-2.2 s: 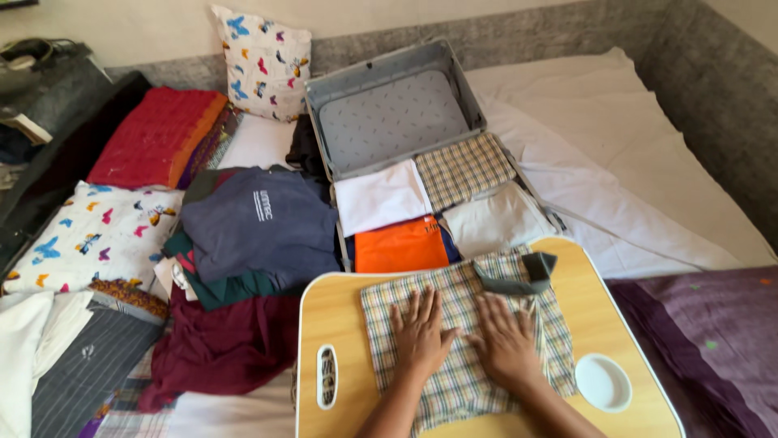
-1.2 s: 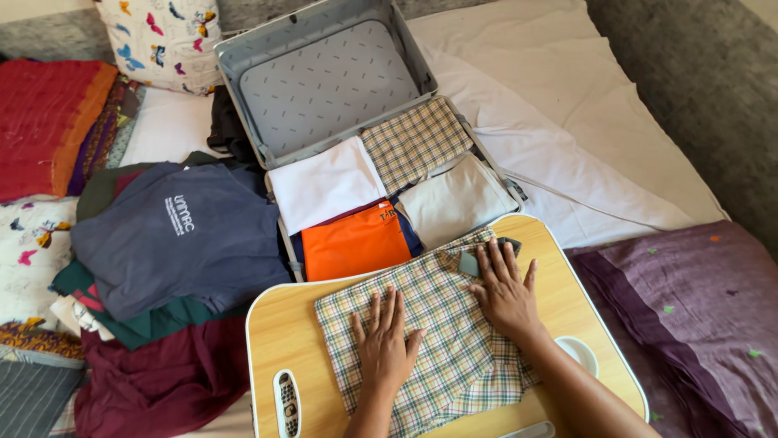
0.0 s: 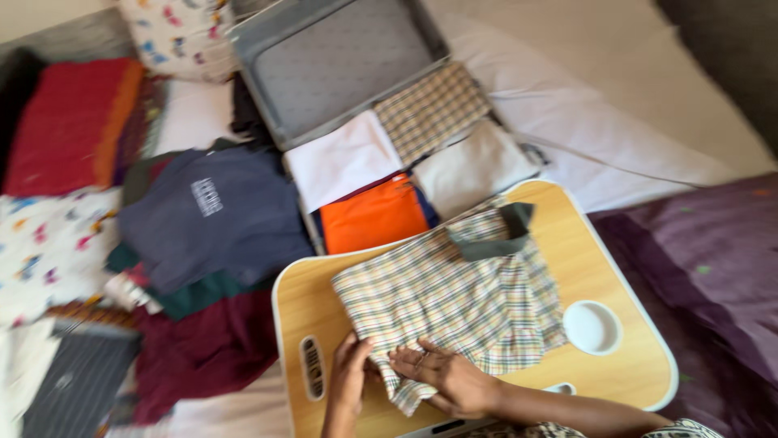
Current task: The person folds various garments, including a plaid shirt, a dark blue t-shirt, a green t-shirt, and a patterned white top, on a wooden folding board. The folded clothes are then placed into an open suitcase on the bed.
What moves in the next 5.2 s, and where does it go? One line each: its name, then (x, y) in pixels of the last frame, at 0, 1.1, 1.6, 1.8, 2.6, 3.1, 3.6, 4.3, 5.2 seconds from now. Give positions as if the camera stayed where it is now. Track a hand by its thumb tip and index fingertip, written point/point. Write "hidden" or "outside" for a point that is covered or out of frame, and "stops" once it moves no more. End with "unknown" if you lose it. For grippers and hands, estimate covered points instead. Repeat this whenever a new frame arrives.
plaid shirt with dark collar: (447, 304) (522, 277) (523, 269) (522, 268) (513, 302) (498, 310) (443, 318) (427, 302) (366, 211)
left hand: (370, 339)/(377, 331) (555, 292)/(546, 239) (565, 339)/(569, 287) (565, 374)/(579, 323) (491, 345)/(449, 300) (465, 344)/(459, 322) (382, 313)/(373, 290) (398, 350)/(341, 314) (337, 247)/(322, 224)
right hand: (435, 400)/(397, 364) (558, 336)/(556, 338) (576, 275)/(578, 239) (505, 261)/(489, 232) (493, 234)/(492, 216) (502, 243)/(509, 225) (459, 278)/(469, 235) (451, 244)/(455, 234) (408, 228)/(410, 192)

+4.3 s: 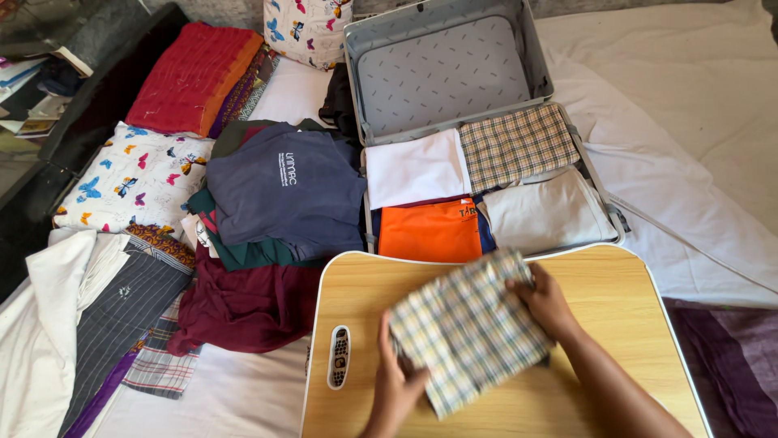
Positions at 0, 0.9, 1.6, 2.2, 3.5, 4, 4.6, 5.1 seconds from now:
plaid shirt with dark collar: (470, 331) (429, 222) (423, 221) (427, 228) (419, 239) stops
left hand: (430, 368)/(385, 315) (392, 251)/(384, 226) (390, 247)/(377, 223) (390, 260)/(403, 218) (277, 221)/(280, 229) (290, 227)/(284, 231) (301, 225)/(304, 234) (305, 232)/(309, 245)
right hand: (507, 282)/(514, 273) (464, 253)/(476, 218) (465, 255)/(470, 227) (452, 264)/(437, 226) (414, 276)/(403, 268) (402, 280)/(391, 273) (381, 280)/(373, 275) (359, 281)/(354, 274)

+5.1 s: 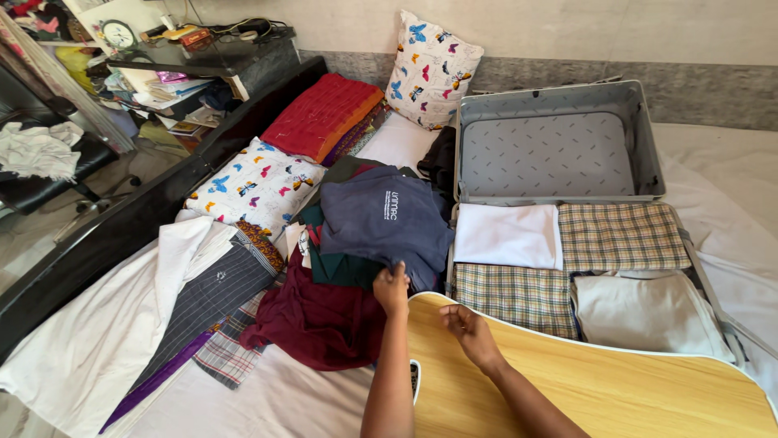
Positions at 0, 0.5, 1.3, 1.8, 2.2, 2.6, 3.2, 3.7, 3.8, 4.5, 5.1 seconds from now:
dark blue t-shirt with white logo: (387, 221) (440, 248) (751, 362) outside outside (606, 254) (532, 382) (544, 386) (547, 387) (549, 389) (561, 410)
left hand: (401, 262)/(400, 275) (466, 293)/(474, 279) (528, 318)/(479, 274) (631, 350)/(629, 310) (560, 277)/(562, 272) (392, 284)/(408, 272) outside/(454, 430) outside outside outside outside
right hand: (447, 322)/(441, 314) (537, 301)/(510, 289) outside outside outside outside outside outside outside outside outside

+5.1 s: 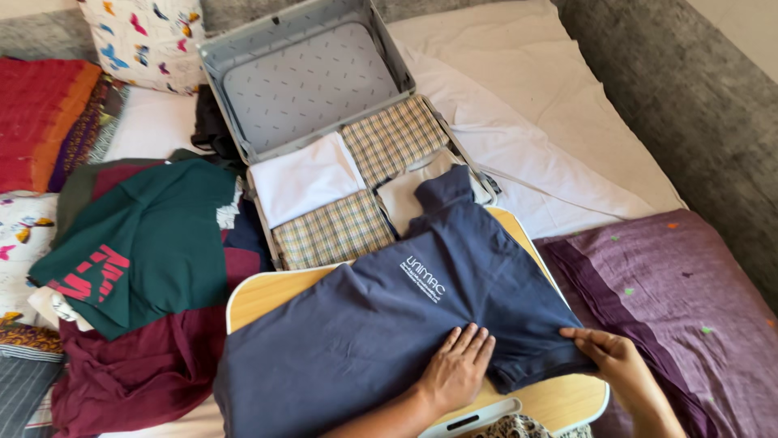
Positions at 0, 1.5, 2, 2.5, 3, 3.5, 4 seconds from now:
dark blue t-shirt with white logo: (389, 326) (381, 323) (383, 328) (384, 329) (388, 326) (448, 299) (471, 279)
left hand: (485, 368)/(488, 332) (436, 355)/(433, 329) (450, 396)/(440, 344) (456, 413)/(463, 373) (457, 409)/(461, 367) (493, 247)/(486, 211) (489, 211)/(487, 197)
right hand: (577, 340)/(563, 334) (527, 292)/(545, 275) (493, 289)/(511, 262) (515, 291)/(520, 264) (464, 331)/(459, 289) (528, 212)/(536, 186) (532, 212)/(542, 200)

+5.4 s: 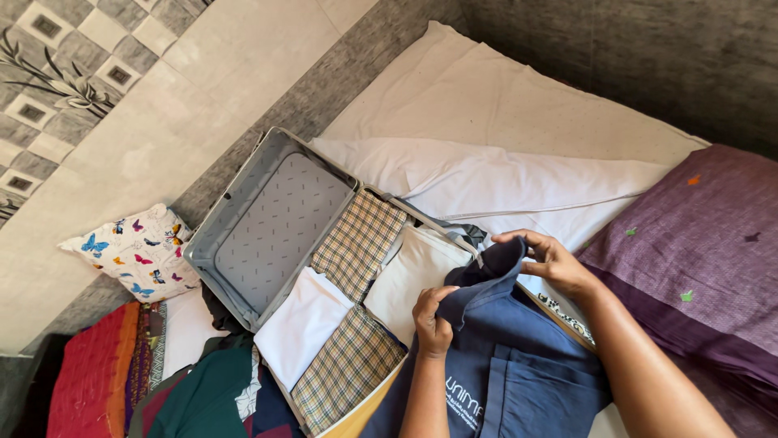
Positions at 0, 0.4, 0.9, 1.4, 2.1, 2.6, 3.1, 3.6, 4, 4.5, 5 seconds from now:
dark blue t-shirt with white logo: (498, 371) (499, 373) (495, 374) (493, 379) (476, 385) (466, 392) (449, 406) outside outside outside outside
left hand: (445, 303)/(453, 288) (437, 312)/(443, 291) (448, 339)/(444, 298) (505, 345)/(472, 292) (489, 301)/(498, 275) (462, 325)/(457, 303) (415, 311)/(407, 290) (398, 382)/(375, 380) outside outside outside
right hand: (512, 270)/(499, 241) (519, 254)/(521, 249) (516, 263)/(516, 242) (521, 247)/(529, 245) (516, 241)/(517, 228) (504, 257)/(504, 238) (474, 299)/(478, 287) (463, 305)/(461, 289) outside/(401, 416) outside outside

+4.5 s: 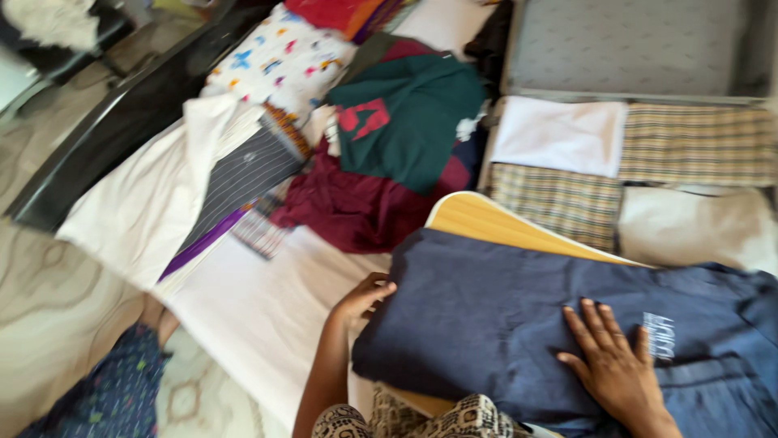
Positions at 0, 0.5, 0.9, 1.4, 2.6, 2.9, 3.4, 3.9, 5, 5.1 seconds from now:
dark blue t-shirt with white logo: (553, 335) (536, 338) (503, 301) (621, 326) (688, 347) (682, 348) (676, 365) (644, 362) (467, 236) (487, 251)
left hand: (393, 285)/(390, 281) (365, 325)/(371, 305) (349, 287)/(344, 273) (710, 378)/(691, 290) outside/(668, 421) outside/(672, 423) (601, 378)/(581, 316) (522, 392)/(505, 385) (449, 345)/(456, 329) (490, 385)/(514, 376)
right hand: (560, 357)/(570, 307) (517, 344)/(532, 295) (491, 323)/(504, 279) (714, 362)/(672, 315) (700, 352)/(705, 314) (770, 305)/outside (658, 324)/(690, 287) (541, 284)/(527, 247) (619, 199)/(628, 187) (653, 241)/(655, 236)

